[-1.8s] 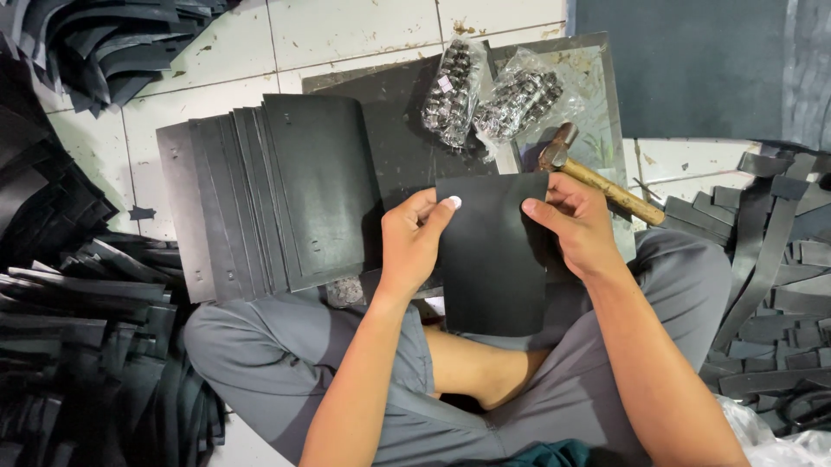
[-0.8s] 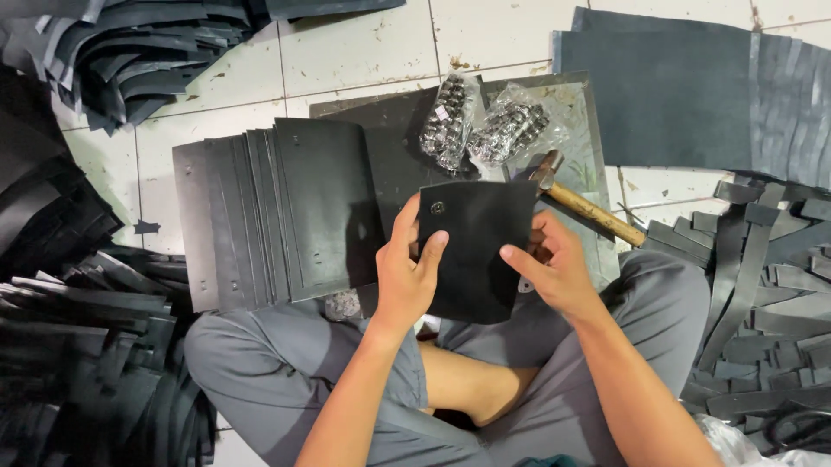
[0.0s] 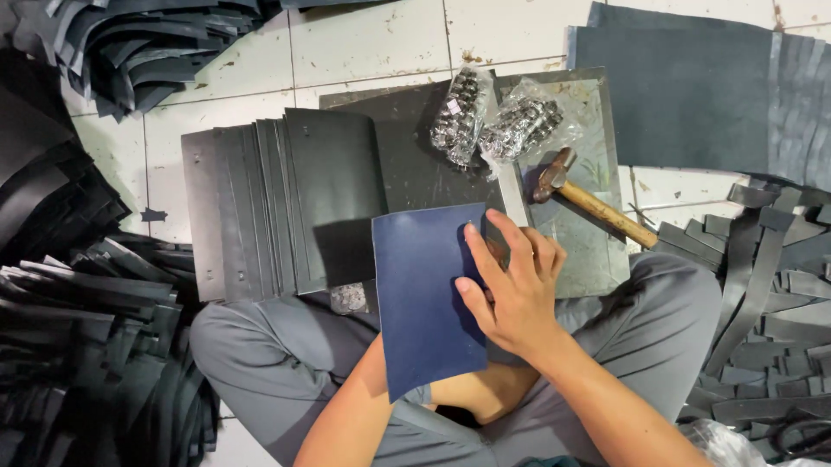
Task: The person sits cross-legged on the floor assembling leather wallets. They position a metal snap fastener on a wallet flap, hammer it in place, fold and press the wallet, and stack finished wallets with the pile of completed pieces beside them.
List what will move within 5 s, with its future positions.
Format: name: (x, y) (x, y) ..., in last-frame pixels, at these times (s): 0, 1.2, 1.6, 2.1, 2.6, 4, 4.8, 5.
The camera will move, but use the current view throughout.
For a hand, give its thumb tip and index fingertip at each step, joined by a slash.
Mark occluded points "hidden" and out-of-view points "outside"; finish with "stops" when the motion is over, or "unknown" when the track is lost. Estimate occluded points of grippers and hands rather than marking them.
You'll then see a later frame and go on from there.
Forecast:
black leather wallet panel with blue backing: (428, 296) (445, 258) (435, 239) (438, 238) (448, 243) stops
unlabelled clear bag of metal snaps: (523, 127) (523, 127) (523, 127) (523, 127) (523, 127) (528, 106) (536, 113) (536, 113)
small bunch of metal snap parts: hidden (475, 172) (475, 172) (465, 175) (494, 202) (432, 197) stops
left hand: (464, 221)/(484, 231) (442, 262)/(436, 252) (435, 250)/(433, 246) (438, 252)/(430, 245) (457, 281)/(457, 320) (431, 200)/(436, 187) (432, 197)/(432, 188) (429, 199)/(431, 190)
right hand: (457, 276)/(461, 226) (503, 248)/(500, 220) (486, 191)/(489, 187) (470, 178)/(470, 180) (509, 196)/(505, 195) (450, 178)/(444, 138) (583, 184)/(594, 181) (553, 196)/(576, 182)

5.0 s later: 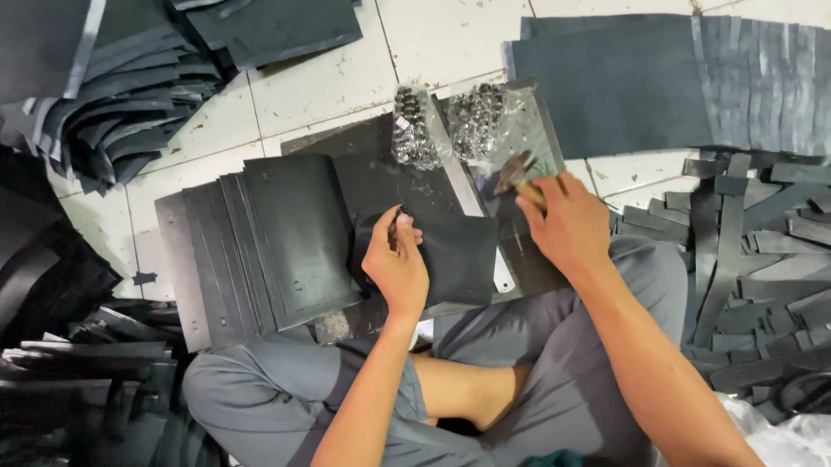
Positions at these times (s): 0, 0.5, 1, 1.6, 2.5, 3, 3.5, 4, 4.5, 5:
black leather wallet panel with blue backing: (436, 259) (436, 259) (444, 260) (447, 263) (459, 269) (432, 275) (432, 275) (432, 275) (430, 270) (435, 283)
small bunch of metal snap parts: (403, 213) (404, 216) (431, 227) (434, 229) (432, 237) (446, 242) (439, 245) (414, 207) (407, 197) (407, 197)
round metal snap fastener: hidden hidden hidden hidden hidden hidden (465, 240) (515, 200) (511, 201) (499, 222)
left hand: (401, 218)/(403, 210) (403, 220)/(404, 210) (430, 231)/(433, 216) (436, 235)/(441, 223) (433, 241)/(430, 232) (442, 251)/(438, 221) (450, 258)/(442, 231) (421, 212)/(425, 199) (474, 281)/(439, 211) (428, 257)/(418, 244)
right hand: (519, 200)/(538, 185) (458, 240)/(472, 208) (459, 250)/(471, 215) (469, 249)/(494, 216) (479, 209)/(480, 205) (465, 238)/(460, 228) (463, 244)/(460, 236) (516, 208)/(519, 194) (518, 204)/(517, 182) (508, 223)/(510, 216)

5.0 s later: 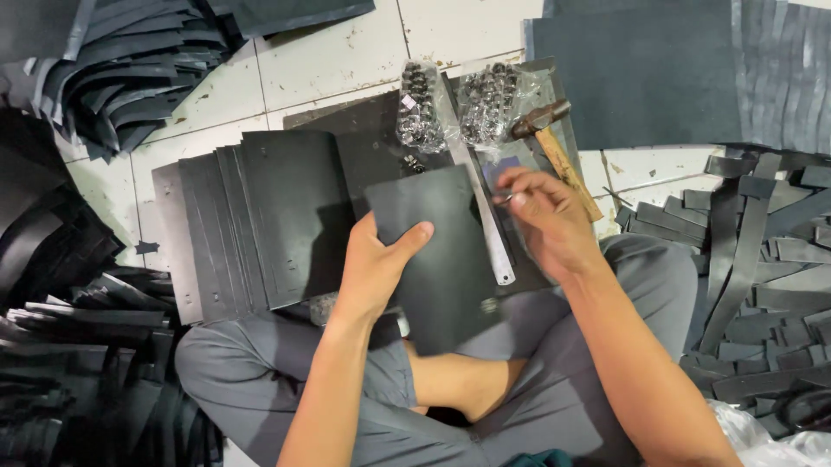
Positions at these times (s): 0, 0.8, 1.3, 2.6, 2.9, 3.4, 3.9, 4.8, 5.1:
black leather wallet panel with blue backing: (435, 257) (435, 255) (435, 255) (435, 255) (435, 255) (447, 264) (442, 269) (444, 272) (449, 273)
round metal snap fastener: (505, 197) (488, 216) (473, 249) (464, 257) (484, 240) (489, 217) (499, 218) (488, 223) (486, 223)
left hand: (429, 230)/(420, 217) (403, 218)/(359, 184) (466, 251)/(465, 237) (462, 253)/(455, 253) (432, 232)/(420, 212) (432, 230)/(385, 200) (436, 246)/(441, 221) (423, 259)/(418, 250) (420, 267)/(424, 255)
right hand: (514, 198)/(517, 191) (491, 213)/(492, 210) (481, 249)/(481, 244) (469, 252)/(469, 248) (485, 234)/(482, 231) (496, 210)/(495, 211) (503, 221)/(503, 208) (493, 225)/(491, 220) (491, 224)/(489, 218)

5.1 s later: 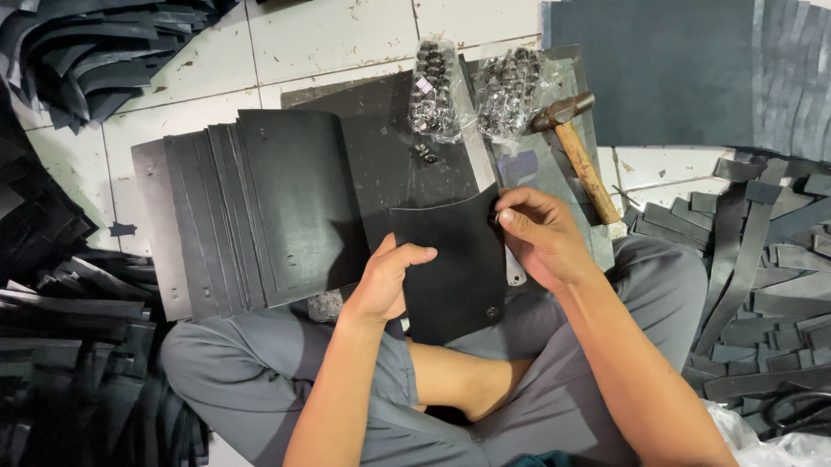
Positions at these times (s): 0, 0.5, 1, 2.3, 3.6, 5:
hammer with wooden handle: (580, 160) (580, 160) (580, 160) (580, 160) (561, 202) (550, 199)
round metal snap fastener: (496, 217) (499, 214) (481, 194) hidden hidden hidden
left hand: (421, 259)/(426, 247) (430, 263)/(443, 248) (425, 226)/(423, 178) (461, 228)/(457, 203) (474, 226)/(465, 197) (472, 227)/(467, 200)
right hand: (501, 218)/(499, 211) (495, 213)/(508, 201) (495, 226)/(496, 199) (496, 217)/(507, 208) (532, 200)/(555, 211) (522, 192)/(526, 203)

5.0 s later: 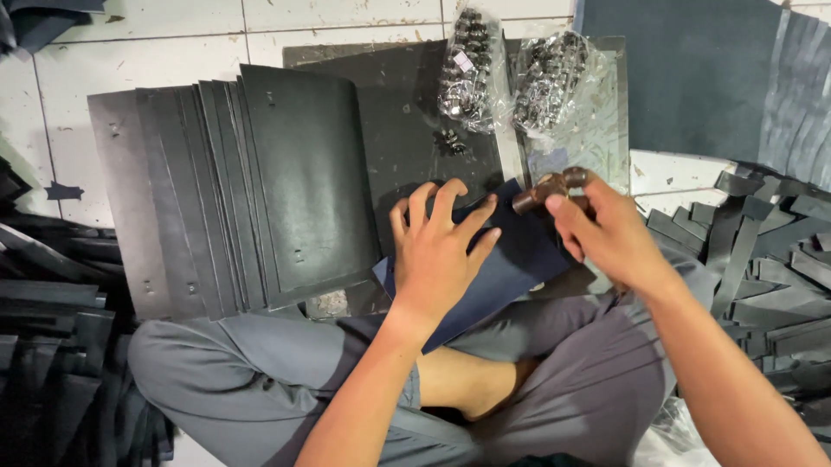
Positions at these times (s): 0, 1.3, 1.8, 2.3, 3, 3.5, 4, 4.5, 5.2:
hammer with wooden handle: (578, 208) (597, 181) (590, 214) (594, 217) (579, 220) (566, 212) (572, 214) (567, 203) (621, 211)
left hand: (495, 230)/(493, 201) (501, 235)/(502, 211) (502, 235)/(494, 214) (495, 227)/(490, 216) (486, 219)/(485, 203) (487, 218)/(476, 209) (487, 216)/(478, 208) (485, 218)/(477, 203) (481, 222)/(486, 209)
right hand: (554, 198)/(553, 209) (528, 211)/(545, 178) (543, 218)/(553, 190) (539, 220)/(549, 192) (534, 226)/(542, 196) (513, 218)/(529, 195) (527, 218)/(539, 191) (503, 205)/(544, 203) (541, 201)/(542, 182)

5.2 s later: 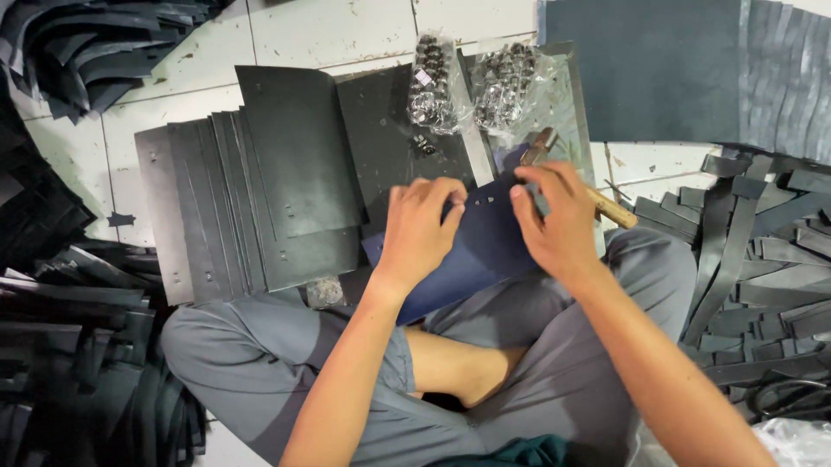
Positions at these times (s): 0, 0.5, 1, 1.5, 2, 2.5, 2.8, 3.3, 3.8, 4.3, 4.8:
black leather wallet panel with blue backing: (457, 249) (457, 255) (457, 273) (455, 275) (457, 278) (463, 276) (492, 213) (444, 197) (450, 205) (693, 85) (667, 100)
round metal snap fastener: hidden hidden hidden hidden hidden hidden hidden (439, 276) (443, 278) (622, 159) hidden
left hand: (463, 211)/(464, 197) (479, 216)/(469, 197) (476, 233)/(476, 226) (467, 236)/(468, 226) (476, 239)/(474, 244) (451, 230)/(465, 219) (360, 198)/(342, 162) (402, 197)/(385, 156) (405, 188)/(394, 169) (431, 214)/(429, 177) (448, 207)/(461, 197)
right hand: (515, 186)/(514, 169) (494, 211)/(508, 188) (494, 219)/(508, 252) (490, 223)/(501, 249) (492, 227)/(492, 243) (491, 249)/(493, 238) (556, 223)/(569, 218) (510, 258)/(507, 191) (493, 237)/(497, 195) (720, 133)/(744, 107) (613, 155)/(621, 136)

